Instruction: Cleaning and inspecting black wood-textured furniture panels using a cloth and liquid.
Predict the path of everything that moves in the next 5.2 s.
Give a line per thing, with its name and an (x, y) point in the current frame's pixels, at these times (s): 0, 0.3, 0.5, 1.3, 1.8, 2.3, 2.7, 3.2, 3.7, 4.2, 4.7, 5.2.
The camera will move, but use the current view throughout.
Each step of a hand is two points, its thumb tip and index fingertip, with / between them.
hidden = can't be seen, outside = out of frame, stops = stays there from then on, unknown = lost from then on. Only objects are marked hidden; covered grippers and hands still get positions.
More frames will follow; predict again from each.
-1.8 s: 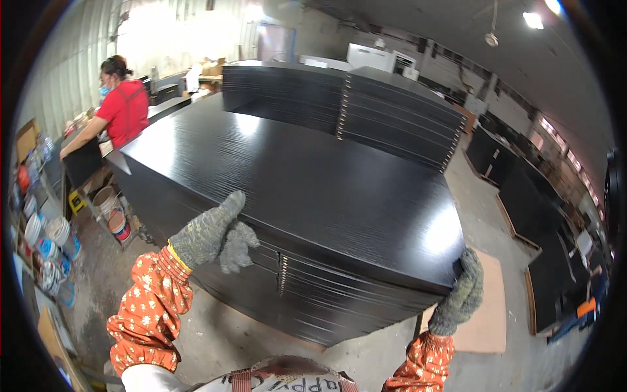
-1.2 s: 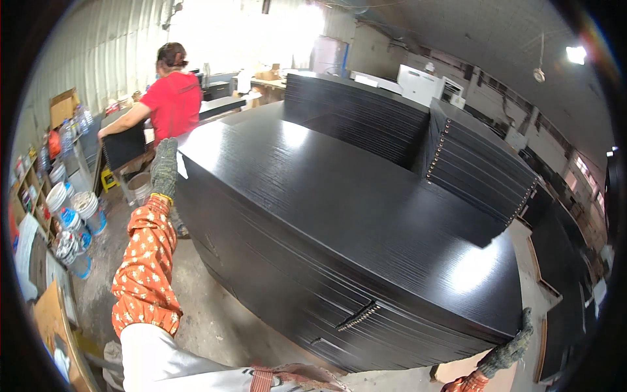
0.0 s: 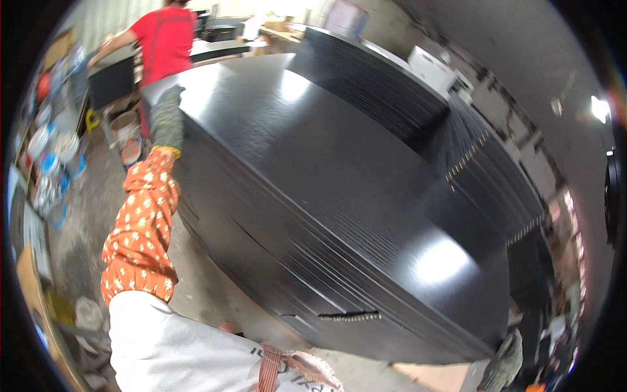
black wood-textured panel: (343, 176) (287, 145) (322, 144) (290, 125) (313, 145) (412, 217) (452, 265) (450, 254) (449, 256) (380, 202) (328, 145) (298, 129)
left hand: (172, 99)/(180, 89) (185, 108)/(182, 92) (213, 154)/(192, 122) (288, 213)/(281, 156) (228, 166)/(233, 126) (334, 91)/(340, 82) (419, 158)/(400, 146) (400, 139)/(396, 125) (395, 167)/(398, 150) (166, 79)/(169, 65) (257, 161)/(221, 107) (247, 213)/(244, 180)
right hand: (508, 334)/(516, 327) (455, 230)/(466, 194) (398, 132)/(409, 125) (378, 116)/(381, 116) (385, 137)/(396, 131) (521, 358)/(520, 342) (491, 345)/(505, 335) (502, 342)/(506, 330) (499, 348)/(503, 334) (533, 317)/(548, 306) (407, 158)/(426, 155) (316, 82)/(331, 83)

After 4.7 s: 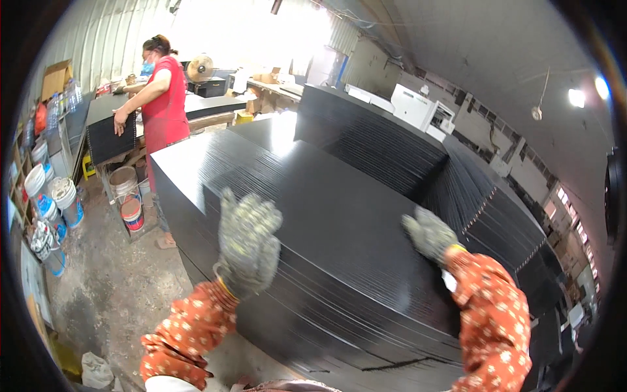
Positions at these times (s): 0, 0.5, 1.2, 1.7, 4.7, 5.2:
black wood-textured panel: (338, 216) (309, 203) hidden hidden (194, 205) hidden
left hand: (282, 241)/(252, 197) (271, 284)/(267, 256) outside/(186, 388) unknown
right hand: (407, 218)/(423, 210) (321, 155)/(333, 153) (168, 287)/(145, 279) (109, 375)/(98, 375) unknown

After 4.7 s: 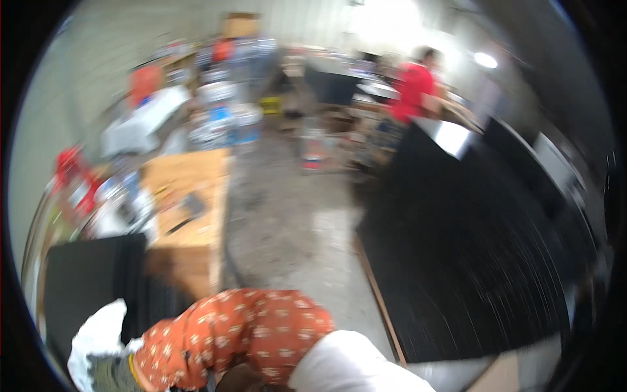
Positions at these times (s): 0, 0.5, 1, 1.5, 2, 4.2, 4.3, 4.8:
white cleaning cloth: (98, 338) (92, 191) (48, 290) hidden hidden hidden hidden hidden
right hand: outside/(113, 388) (113, 187)/(111, 176) (62, 295)/(54, 292) unknown

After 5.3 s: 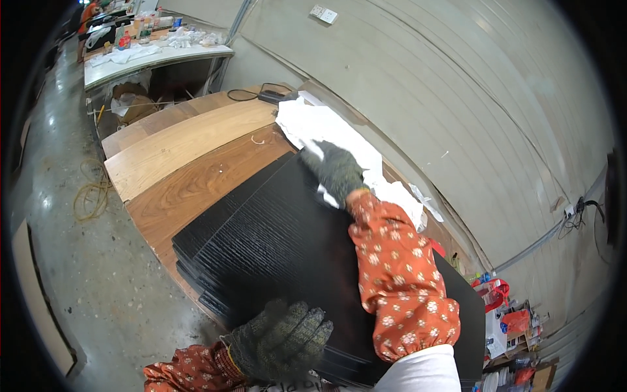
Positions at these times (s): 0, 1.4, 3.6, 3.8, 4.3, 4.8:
white cleaning cloth: (321, 171) (489, 336) (476, 331) (473, 328) (468, 321) (475, 281)
clear bottle with white cap: hidden hidden (447, 324) (469, 328) (480, 333) (492, 318)
left hand: (324, 350)/(329, 327) (305, 313)/(292, 279) (467, 343)/(477, 329) (468, 335)/(476, 324) (471, 324)/(474, 313) (477, 282)/(480, 268)
right hand: (308, 160)/(319, 151) (490, 335)/(492, 332) (454, 320)/(449, 314) (467, 330)/(471, 321) (482, 339)/(488, 326) (484, 323)/(496, 307)

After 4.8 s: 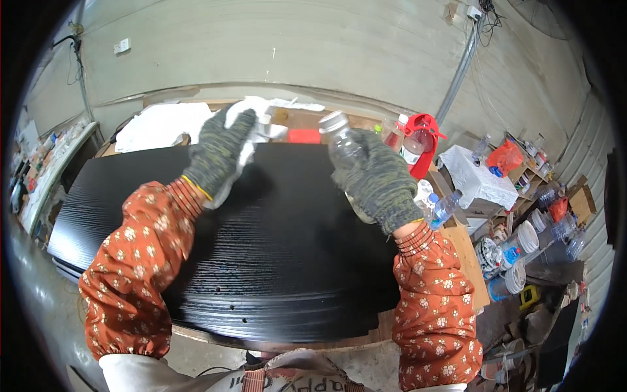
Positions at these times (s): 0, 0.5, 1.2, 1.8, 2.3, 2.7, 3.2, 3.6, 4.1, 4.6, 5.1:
white cleaning cloth: (240, 137) (278, 150) (193, 147) (251, 149) (264, 164) (150, 166) (152, 166) (154, 167) (296, 156) (317, 164) (334, 170)
clear bottle with white cap: (350, 162) (369, 167) (355, 158) (362, 159) (358, 159) (314, 151) (311, 145) (348, 142) (385, 174) (403, 174) (448, 247)
left hand: (238, 136)/(235, 118) (306, 163)/(303, 150) (230, 151)/(226, 135) (278, 158)/(274, 145) (290, 179)/(288, 158) (196, 151)/(187, 140) (196, 151)/(190, 147) (195, 152)/(191, 145) (334, 175)/(329, 158) (355, 199)/(359, 177) (346, 210)/(356, 184)
right hand: (331, 178)/(345, 143) (341, 173)/(373, 145) (330, 182)/(377, 138) (332, 180)/(376, 138) (332, 179)/(364, 138) (326, 170)/(322, 123) (320, 155)/(307, 130) (336, 163)/(342, 122) (365, 191)/(395, 159) (388, 181)/(413, 160) (425, 243)/(454, 234)

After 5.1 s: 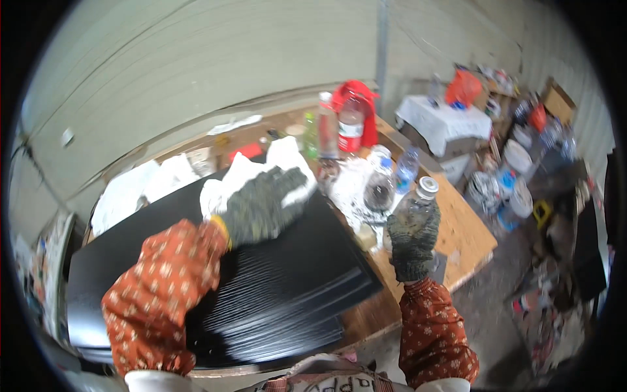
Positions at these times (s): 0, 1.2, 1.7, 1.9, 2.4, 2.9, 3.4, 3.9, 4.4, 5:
white cleaning cloth: (260, 178) (164, 183) (244, 166) (239, 169) (253, 207) (266, 171) (143, 224) (93, 269) (96, 290) (100, 280)
clear bottle with white cap: (416, 211) hidden (332, 207) (332, 207) (332, 207) (332, 207) (332, 207) (332, 207) hidden hidden
left hand: (286, 212)/(289, 183) (173, 193)/(172, 175) (265, 179)/(275, 159) (258, 190)/(264, 165) (277, 250)/(301, 222) (305, 194)/(313, 171) (181, 220)/(171, 197) (116, 253)/(110, 237) (121, 286)/(118, 261) (128, 278)/(126, 259)
right hand: (388, 216)/(418, 196) (334, 234)/(347, 199) (297, 272)/(327, 222) (304, 272)/(335, 226) (296, 269)/(320, 225) (335, 282)/(343, 260) (340, 290)/(336, 263) (347, 278)/(342, 259) (364, 283)/(357, 259) (363, 275)/(361, 256)

